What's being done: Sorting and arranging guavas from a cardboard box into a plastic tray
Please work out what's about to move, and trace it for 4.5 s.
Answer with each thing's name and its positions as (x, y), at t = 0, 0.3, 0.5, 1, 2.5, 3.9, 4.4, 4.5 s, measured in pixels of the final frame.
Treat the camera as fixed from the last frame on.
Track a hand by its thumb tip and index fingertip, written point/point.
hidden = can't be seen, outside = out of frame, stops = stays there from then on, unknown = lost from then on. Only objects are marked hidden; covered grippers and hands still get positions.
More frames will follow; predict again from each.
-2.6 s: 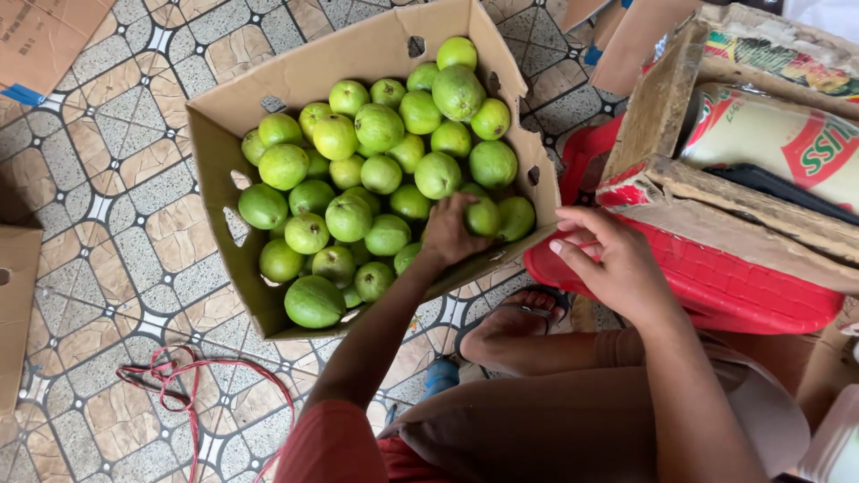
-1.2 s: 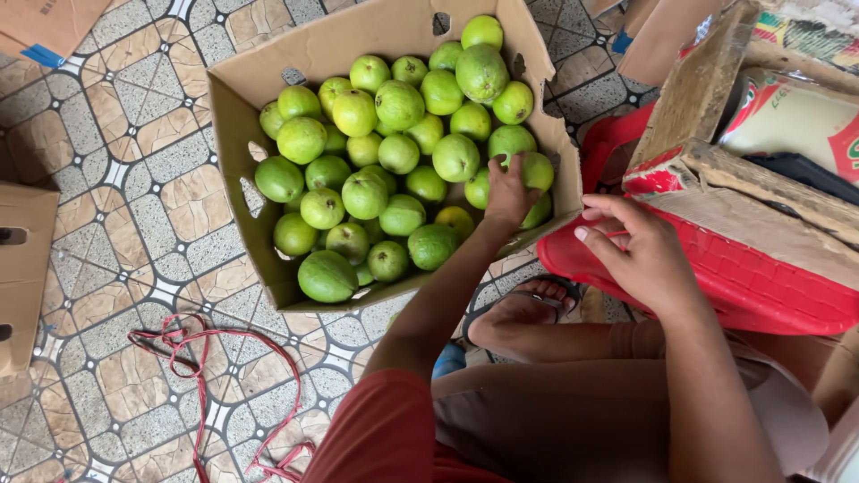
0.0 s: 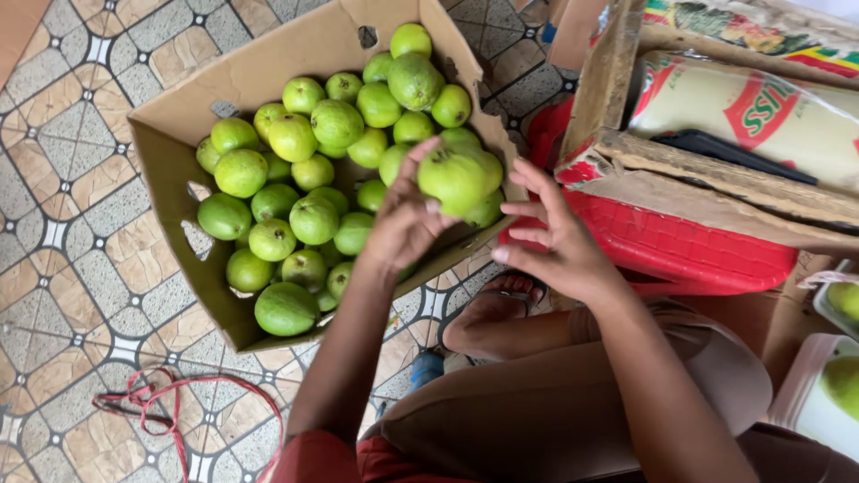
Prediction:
light green guava: (454, 177) (507, 214) (516, 218) (525, 215) (443, 228) stops
dark green guava: (389, 261) (389, 261) (389, 261) (389, 261) (391, 258) (463, 145) (422, 161) (422, 161)
left hand: (437, 205)/(435, 137) (504, 241)/(509, 162) (515, 253)/(521, 172) (525, 261)/(525, 157) (412, 267)/(379, 230) (461, 121)/(416, 141) (419, 160)/(389, 145) (379, 186)/(340, 156)
right hand: (497, 256)/(518, 168) (503, 272)/(531, 163) (515, 270)/(536, 172) (521, 267)/(548, 178) (521, 241)/(528, 168) (541, 216)/(546, 169) (534, 220)/(533, 169) (532, 223)/(531, 171)

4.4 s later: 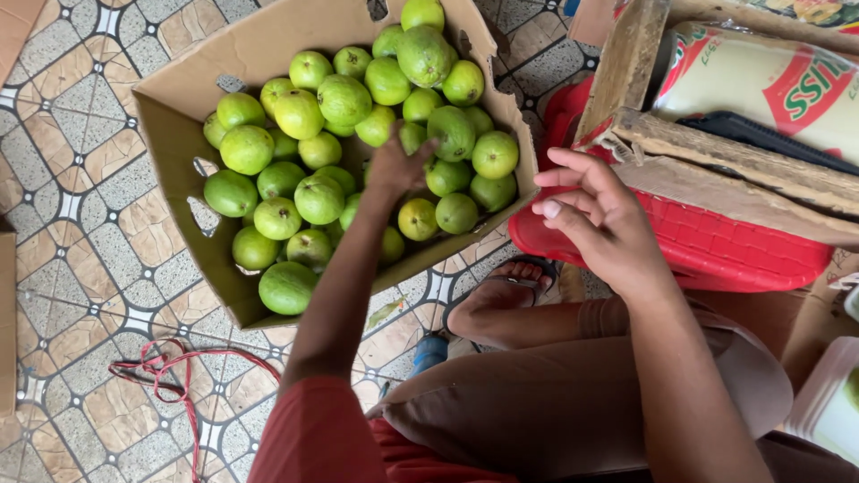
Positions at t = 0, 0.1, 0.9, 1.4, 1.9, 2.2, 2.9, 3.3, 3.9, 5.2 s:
round green guava: (319, 199) (319, 199) (409, 185) (487, 198) (476, 199) stops
large green guava: (353, 212) (353, 212) (353, 212) (353, 212) (353, 212) (368, 213) (476, 192) (497, 214) (538, 198) (543, 199)
green guava: (352, 264) (352, 264) (352, 264) (352, 264) (352, 264) (352, 264) (352, 264) (352, 264) (354, 267) (446, 219)
left hand: (433, 142)/(402, 125) (390, 169)/(351, 136) (386, 169)/(407, 162) (502, 184)/(469, 182) (412, 204)/(391, 182) (382, 222)/(358, 193) (453, 188)/(480, 159) (484, 215)/(491, 163) (372, 272)/(354, 243) (431, 214)/(447, 176)
right hand: (551, 211)/(553, 156) (548, 214)/(550, 158) (541, 214)/(544, 166) (550, 211)/(552, 164) (546, 210)/(546, 161) (540, 209)/(540, 160) (477, 258)/(519, 148) (480, 250)/(518, 157) (535, 206)/(580, 145) (552, 195)/(569, 156)

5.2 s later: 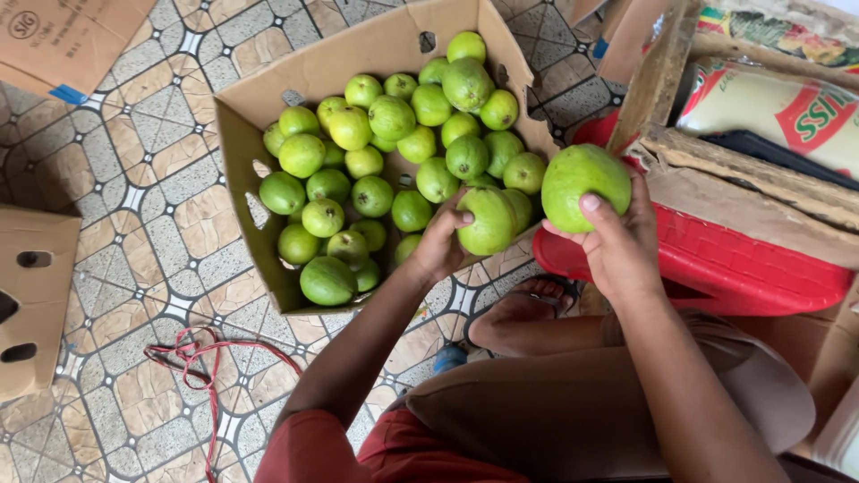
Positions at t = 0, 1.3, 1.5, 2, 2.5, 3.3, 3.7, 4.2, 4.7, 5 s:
large green guava: (585, 188) (572, 256) (570, 257) (557, 228) (528, 216) (559, 214) (621, 250) (644, 273) (683, 288) (831, 329)
green guava: (485, 221) (548, 200) (538, 199) (439, 197) (450, 198) stops
left hand: (471, 217)/(485, 186) (539, 192)/(537, 157) (529, 177)/(536, 158) (449, 174)/(419, 176) (470, 190)/(432, 182) (520, 227)/(545, 162) (592, 310)/(609, 195) (623, 336)/(642, 226) (658, 338)/(660, 239) (767, 359)/(765, 264)
right hand: (587, 197)/(603, 167) (583, 198)/(538, 198) (577, 200)/(536, 203) (593, 185)/(517, 204) (497, 265)/(556, 167) (554, 255)/(571, 181) (697, 205)/(592, 176) (714, 204)/(602, 182) (707, 233)/(649, 209) (740, 343)/(788, 249)

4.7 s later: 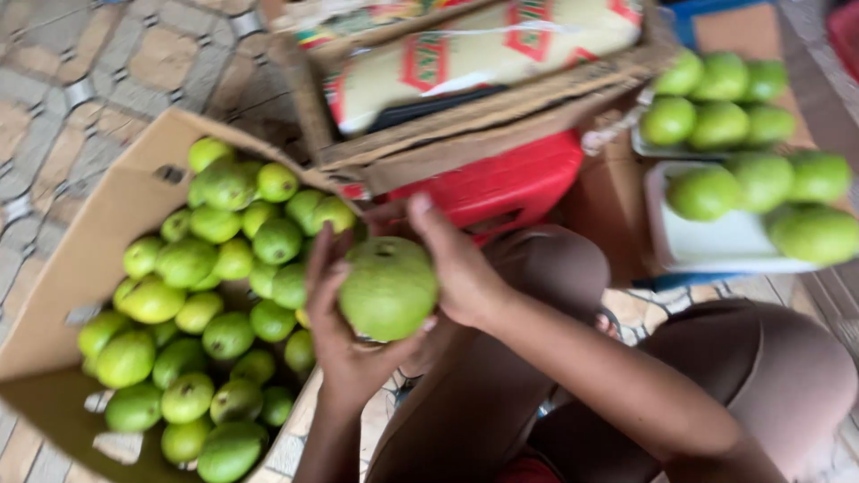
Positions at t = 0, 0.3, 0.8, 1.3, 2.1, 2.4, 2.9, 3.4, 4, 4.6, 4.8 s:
open cardboard box: (181, 309) (181, 309) (181, 309) (181, 309) (181, 309) (181, 309) (181, 309) (181, 309) (181, 309) (205, 303) (203, 304)
large green guava: (388, 288) (449, 255) (791, 220) (769, 234) (776, 230) (761, 232) (748, 233) (748, 233) hidden hidden hidden
oval light green guava: (813, 233) (813, 233) (813, 233) (813, 233) (834, 234) (836, 235) outside hidden hidden hidden hidden
left hand: (431, 322)/(345, 263) (494, 285)/(405, 237) (770, 268)/(824, 170) (739, 268)/(806, 207) (746, 244)/(800, 220) (713, 260)/(787, 221) (796, 163)/(800, 161) (610, 266)/(607, 236) (505, 309)/(488, 253) (322, 382)/(307, 393) (314, 379)/(305, 387)
right hand: (404, 214)/(367, 218) (449, 300)/(439, 198) (787, 253)/(776, 157) (857, 189)/outside (797, 221)/(823, 215) (784, 216)/(808, 220) outside (848, 22)/(844, 20) (429, 249)/(416, 243) (424, 293)/(409, 284) (422, 297)/(409, 289)

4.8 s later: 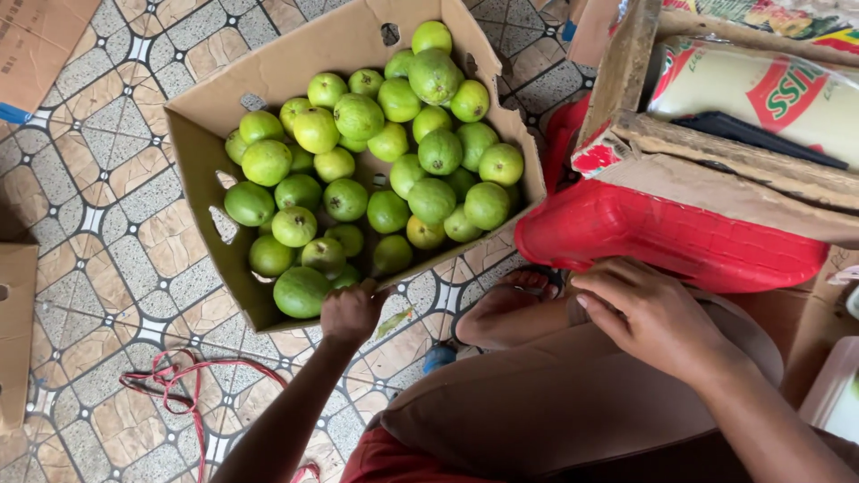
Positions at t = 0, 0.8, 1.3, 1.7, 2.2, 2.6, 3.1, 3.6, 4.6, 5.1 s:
open cardboard box: (354, 166) (372, 152) (383, 145) stops
pale green guava: (294, 225) (294, 225) (294, 225) (316, 221) (335, 218) (384, 188) (463, 117) (475, 81) stops
glossy green guava: (387, 211) (387, 211) (387, 211) (387, 211) (387, 211) (387, 211) (387, 211) (387, 211) (387, 211) (436, 165)
left hand: (391, 289)/(374, 289) (460, 232)/(446, 253) (483, 228)/(484, 229) (387, 219)/(371, 204) (368, 209)/(337, 197) (372, 178)/(400, 155) (470, 93)/(442, 109) (415, 121)/(403, 115) (440, 197)/(418, 151) (450, 191)/(419, 155)
right hand: (583, 300)/(572, 284) (571, 299)/(560, 284) (576, 298)/(568, 281) (574, 300)/(567, 279) (575, 297)/(567, 276) (577, 293)/(569, 272) (582, 290)/(572, 269) (582, 287)/(572, 267) stops

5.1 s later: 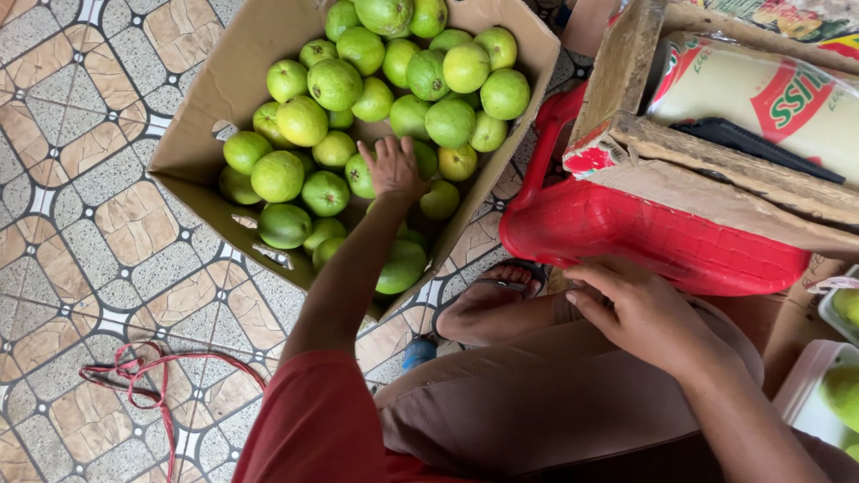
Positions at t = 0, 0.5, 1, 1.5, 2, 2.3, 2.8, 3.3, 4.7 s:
glossy green guava: (421, 161) (448, 166) (457, 176) (462, 172) (454, 180) (454, 180) (454, 180) (454, 180) hidden
oval dark green guava: (283, 225) (283, 225) (283, 225) (283, 225) (283, 225) (293, 220) (296, 218) (401, 186) outside
left hand: (436, 184)/(404, 144) (419, 176)/(453, 156) (432, 171)/(463, 165) (483, 162)/(432, 164) (388, 198)/(357, 185) (312, 235)/(262, 197) (325, 224)/(263, 204) (369, 197)/(405, 157) outside
right hand: (573, 297)/(565, 273) (573, 299)/(564, 276) (576, 297)/(570, 283) (579, 299)/(568, 276) (573, 302)/(564, 275) (571, 303)/(561, 279) (570, 301)/(562, 279) (576, 300)/(569, 280) outside

